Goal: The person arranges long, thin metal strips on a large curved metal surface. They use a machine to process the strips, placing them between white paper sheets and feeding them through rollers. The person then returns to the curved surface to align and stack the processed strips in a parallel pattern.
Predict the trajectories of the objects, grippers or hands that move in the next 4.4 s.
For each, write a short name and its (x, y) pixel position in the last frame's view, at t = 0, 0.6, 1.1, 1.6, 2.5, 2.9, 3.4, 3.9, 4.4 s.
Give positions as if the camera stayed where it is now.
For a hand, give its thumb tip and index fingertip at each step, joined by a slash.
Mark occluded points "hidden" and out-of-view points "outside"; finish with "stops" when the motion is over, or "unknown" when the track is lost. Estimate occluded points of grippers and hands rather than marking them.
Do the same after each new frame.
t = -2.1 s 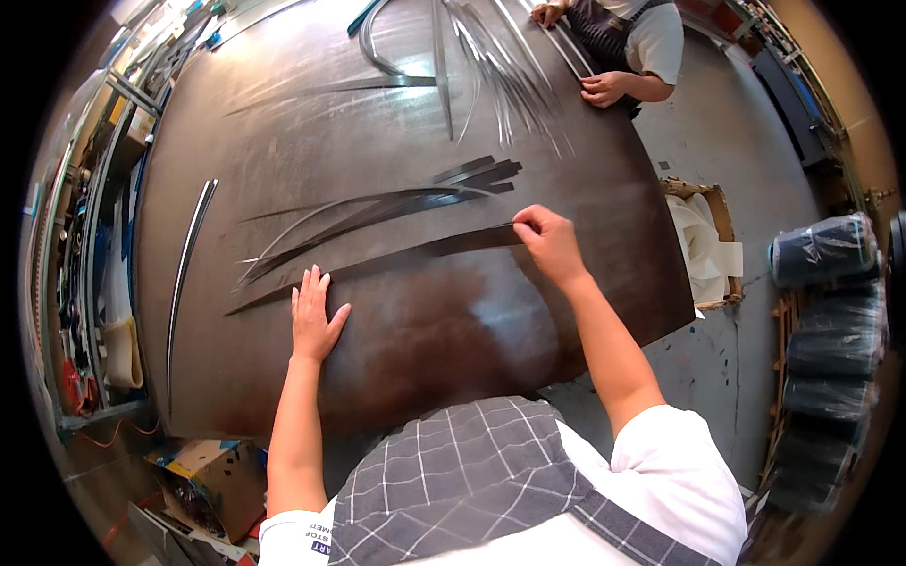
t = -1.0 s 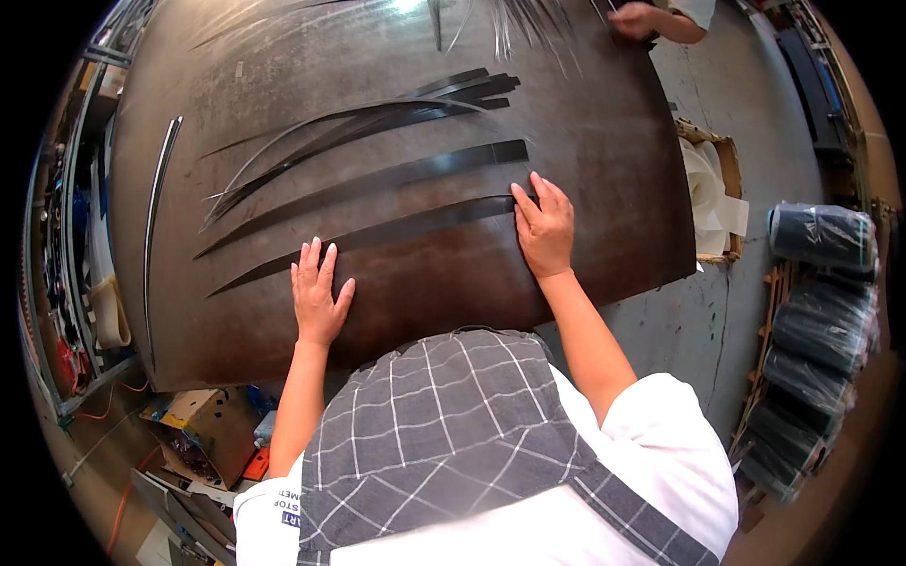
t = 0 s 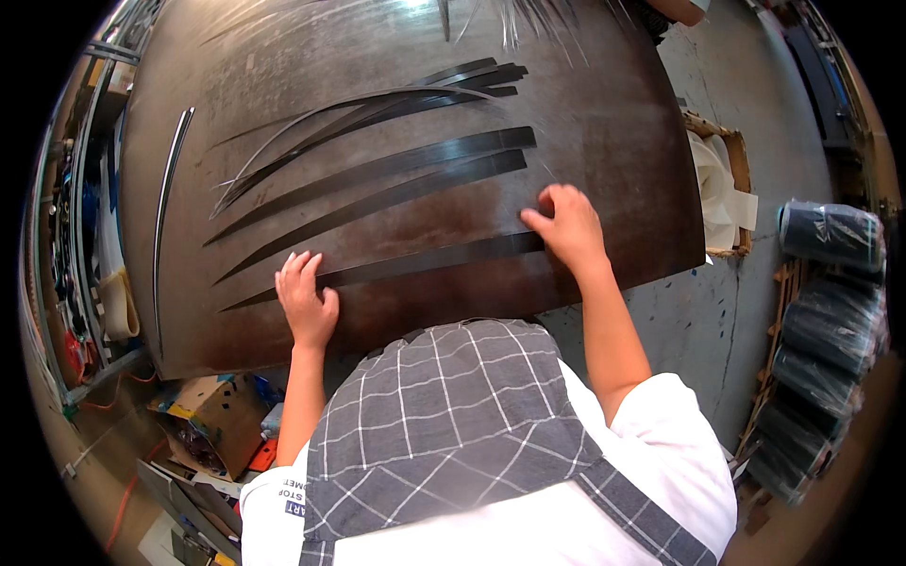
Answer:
wide black tapered strip: (389, 197) (385, 203) (386, 221) (392, 236) (403, 232) stops
wide black tapered strip: hidden (386, 161) (374, 174) (381, 199) (391, 192) stops
narrow silver tapered strip: (351, 99) (351, 99) (351, 99) (351, 99) (349, 229) (379, 281) (390, 272) (392, 270) (428, 257)
left hand: (323, 285)/(319, 255) (388, 246)/(376, 212) (380, 238)/(367, 212) (375, 261)/(373, 237) (438, 238)/(433, 229) (470, 254)/(458, 255) (483, 245)/(470, 247) (484, 244)/(471, 246) (434, 261)/(415, 262)
right hand: (529, 214)/(545, 205) (522, 132)/(524, 125) (535, 123)/(527, 121) (518, 159)/(521, 157) (515, 226)/(515, 227) (545, 234)/(535, 227) (547, 234)/(533, 226) (544, 234)/(533, 224) (539, 237)/(536, 226)

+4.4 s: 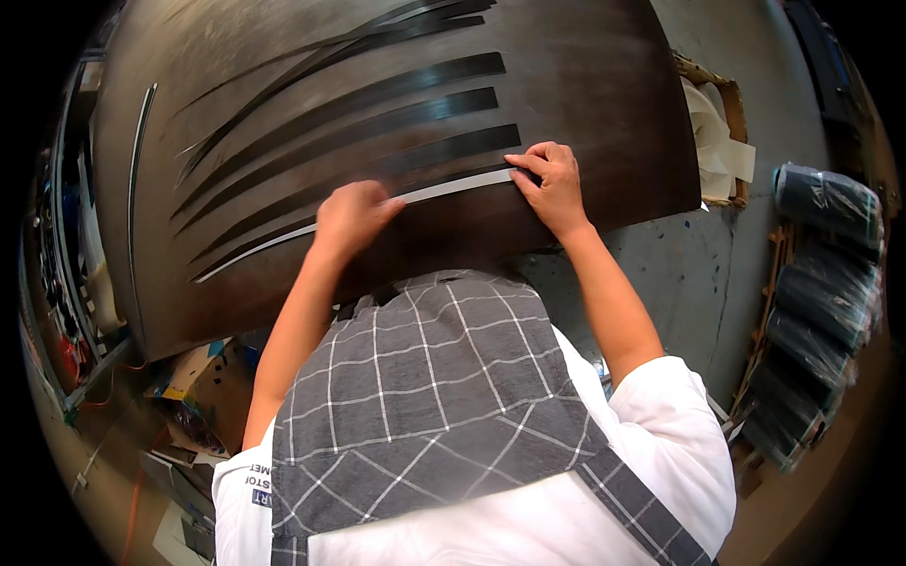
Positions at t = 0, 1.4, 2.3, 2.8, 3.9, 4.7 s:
wide black tapered strip: (411, 188) (411, 188) (411, 188) (411, 188) (417, 178) (323, 216)
narrow silver tapered strip: (396, 201) (370, 211) (405, 194) (401, 192) (418, 191) (358, 228)
left hand: (400, 203)/(380, 207) (338, 221)/(325, 230) (277, 234)/(272, 242) (280, 233)/(272, 241) (314, 248)/(296, 223) (405, 126)/(393, 101)
right hand: (515, 173)/(511, 161) (417, 191)/(429, 194) (481, 156)/(505, 172) (483, 152)/(509, 169) (566, 178)/(593, 150) (524, 12)/(521, 7)

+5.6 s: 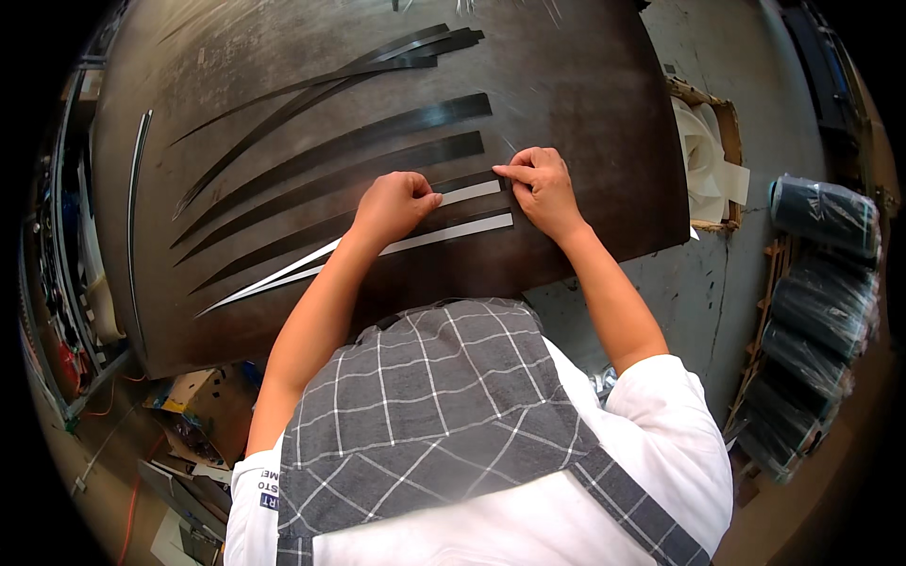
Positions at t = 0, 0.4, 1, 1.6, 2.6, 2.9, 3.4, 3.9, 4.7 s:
narrow silver tapered strip: (340, 243) (361, 230) (365, 226) (388, 209) (384, 207) (383, 205) (384, 201) (400, 197) (421, 190)
left hand: (438, 199)/(425, 201) (456, 189)/(441, 191) (457, 188)/(442, 189) (368, 217)/(354, 226) (357, 214)/(341, 225) (358, 212)/(343, 221) (368, 203)/(353, 213) (349, 212)/(339, 222) (299, 230)/(289, 239)
right hand: (519, 177)/(500, 170) (530, 174)/(513, 167) (521, 175)/(515, 165) (530, 174)/(527, 163) unknown

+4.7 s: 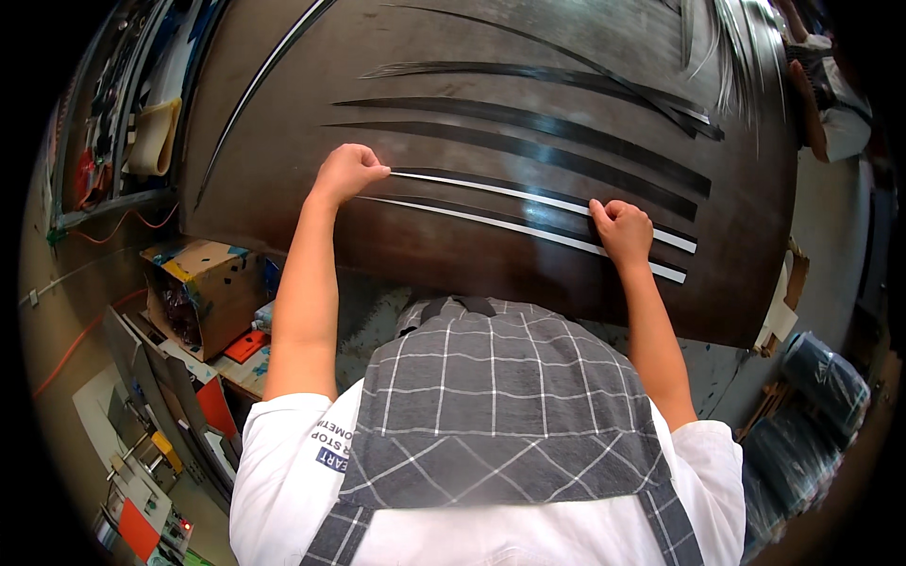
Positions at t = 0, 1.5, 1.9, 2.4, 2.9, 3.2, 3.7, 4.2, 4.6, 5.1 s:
wide black tapered strip: (520, 187) (520, 187) (520, 187) (553, 188) (584, 198) (581, 203) (492, 210) stops
narrow silver tapered strip: (520, 194) (522, 194) (521, 192) (535, 194) (554, 202) (551, 208) (485, 219) stops
narrow silver tapered strip: (566, 51) (566, 51) (566, 51) (566, 51) (566, 51) (566, 51) (635, 66) (602, 124) (482, 173) (502, 175)
left hand: (384, 171)/(370, 174) (365, 167)/(355, 171) (360, 167)/(350, 171) (445, 192)/(438, 168) (470, 212)/(471, 184) (479, 204)/(472, 181) (561, 191)/(562, 166) (625, 176)/(644, 168) (556, 204)/(555, 198) (565, 189)/(548, 186)
right hand: (592, 202)/(606, 222) (592, 200)/(607, 222) (592, 199)/(606, 220) (594, 201)/(598, 215) (646, 260)/(679, 242) (667, 239)/(684, 231) (671, 125)/(675, 120) (667, 204)/(658, 200) (638, 214)/(638, 202) (634, 210)/(627, 197)

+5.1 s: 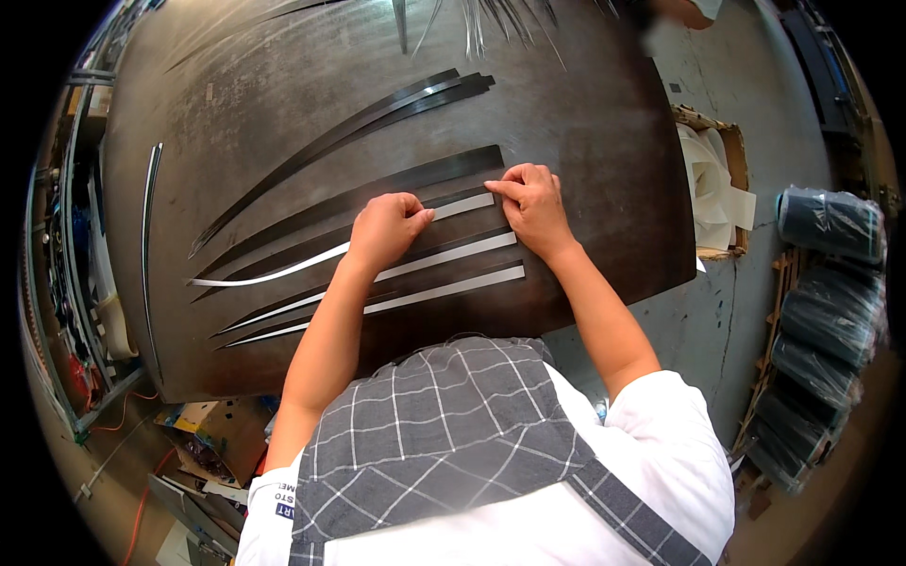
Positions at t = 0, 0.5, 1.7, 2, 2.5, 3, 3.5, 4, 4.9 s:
narrow silver tapered strip: (341, 249) (347, 243) (354, 235) (353, 236) (352, 236) (348, 236) (373, 228) (368, 231) (363, 237)
left hand: (430, 214)/(418, 218) (432, 209)/(420, 213) (327, 245)/(314, 255) (327, 243)/(313, 254) (329, 241)/(316, 254) (331, 239)/(316, 250) (373, 229)/(357, 237) (286, 262)/(281, 270) (293, 258)/(287, 265)
right hand: (505, 194)/(490, 187) (507, 193)/(492, 186) (501, 195)/(498, 186) (503, 196)/(501, 186) (505, 195)/(503, 184) (506, 195)/(504, 183) (402, 211)/(423, 219) (458, 193)/(478, 202) (479, 187)/(503, 199)

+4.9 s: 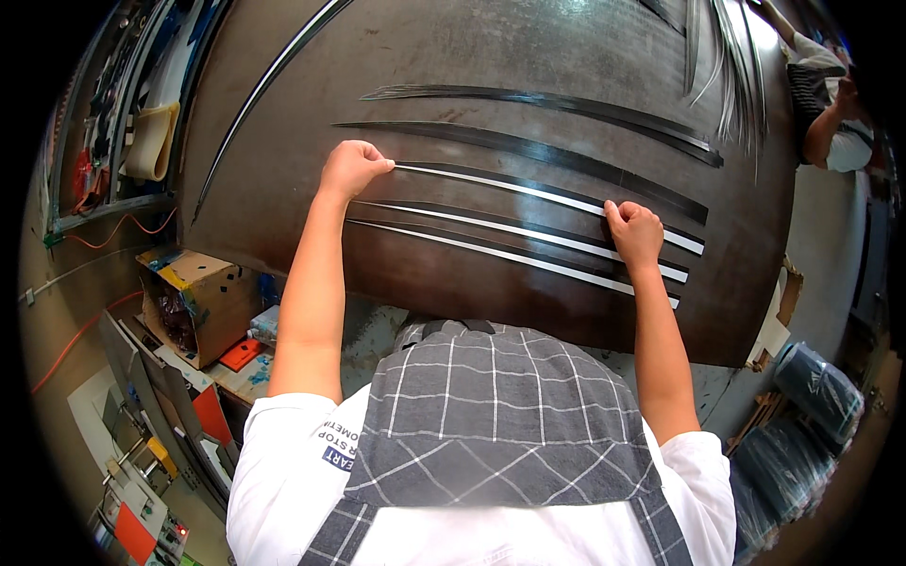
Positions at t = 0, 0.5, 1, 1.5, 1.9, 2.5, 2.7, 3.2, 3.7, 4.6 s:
wide black tapered strip: (531, 184) (531, 184) (612, 199) (594, 223) (554, 251) stops
wide black tapered strip: hidden hidden hidden hidden (529, 148) (550, 181) (505, 190) (509, 202) stops
narrow silver tapered strip: (531, 192) (530, 195) (639, 216) (606, 236) (551, 260) stops
narrow silver tapered strip: hidden hidden hidden hidden hidden hidden hidden (487, 89) (459, 95) (463, 202)
left hand: (388, 164)/(376, 168) (358, 161)/(350, 165) (466, 208)/(462, 169) (407, 207)/(398, 178) (490, 173)/(496, 137) (420, 146)/(425, 113) (339, 169)/(354, 135) (450, 150)/(460, 124) (544, 138)/(559, 113) (559, 212)/(544, 208)
right hand: (607, 201)/(619, 224) (606, 201)/(618, 223) (576, 236)/(608, 207) (622, 256)/(650, 241) (637, 177)/(645, 166) (674, 211)/(668, 211) (625, 213)/(630, 221) (641, 108)/(648, 104) (641, 121)/(633, 117) (629, 234)/(620, 221)

